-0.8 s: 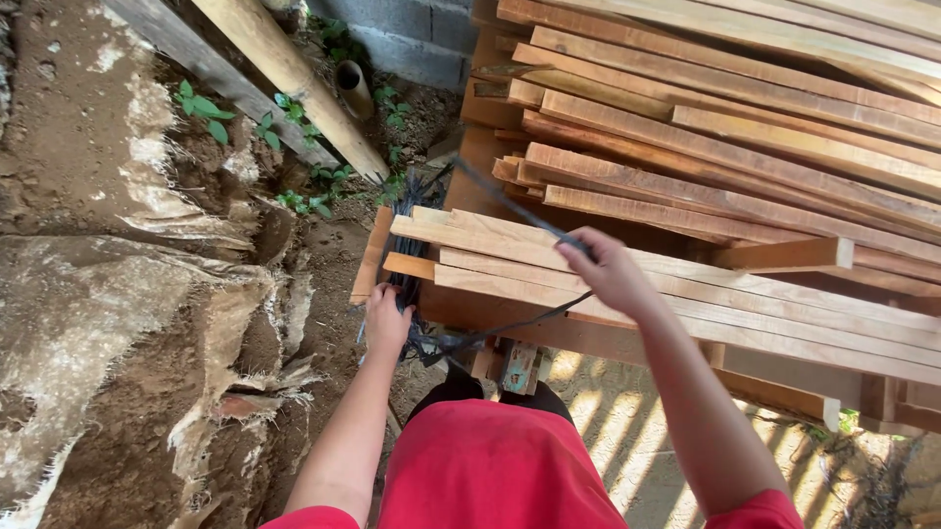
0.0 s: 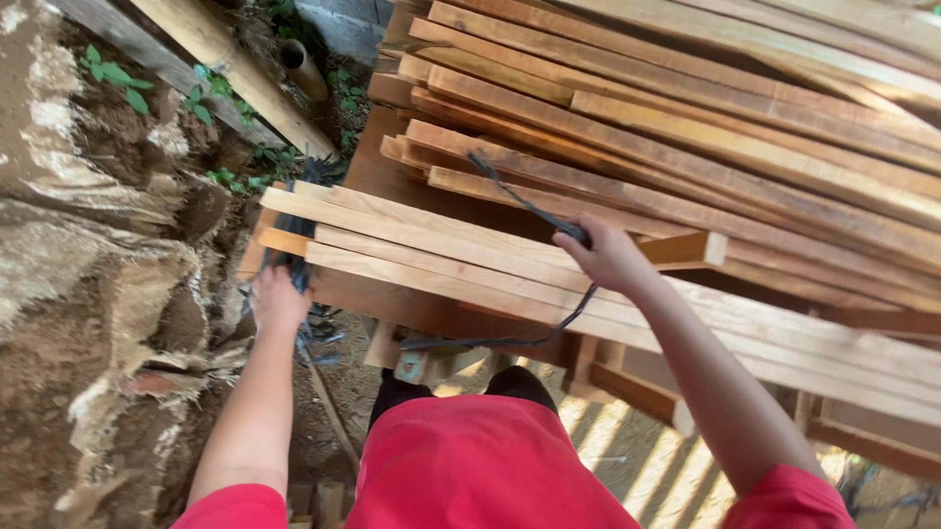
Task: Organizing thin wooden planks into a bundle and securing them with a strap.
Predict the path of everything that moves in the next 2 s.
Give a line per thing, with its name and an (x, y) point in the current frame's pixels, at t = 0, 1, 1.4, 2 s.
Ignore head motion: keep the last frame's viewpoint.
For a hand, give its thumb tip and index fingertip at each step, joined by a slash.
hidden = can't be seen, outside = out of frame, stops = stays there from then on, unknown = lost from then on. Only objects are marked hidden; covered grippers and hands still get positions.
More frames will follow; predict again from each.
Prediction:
left hand: (306, 291)/(285, 275) (468, 310)/(489, 299) (488, 320)/(501, 315) (536, 332)/(531, 335)
right hand: (556, 245)/(562, 230) (517, 217)/(527, 237) (520, 229)/(531, 231) (562, 245)/(572, 261)

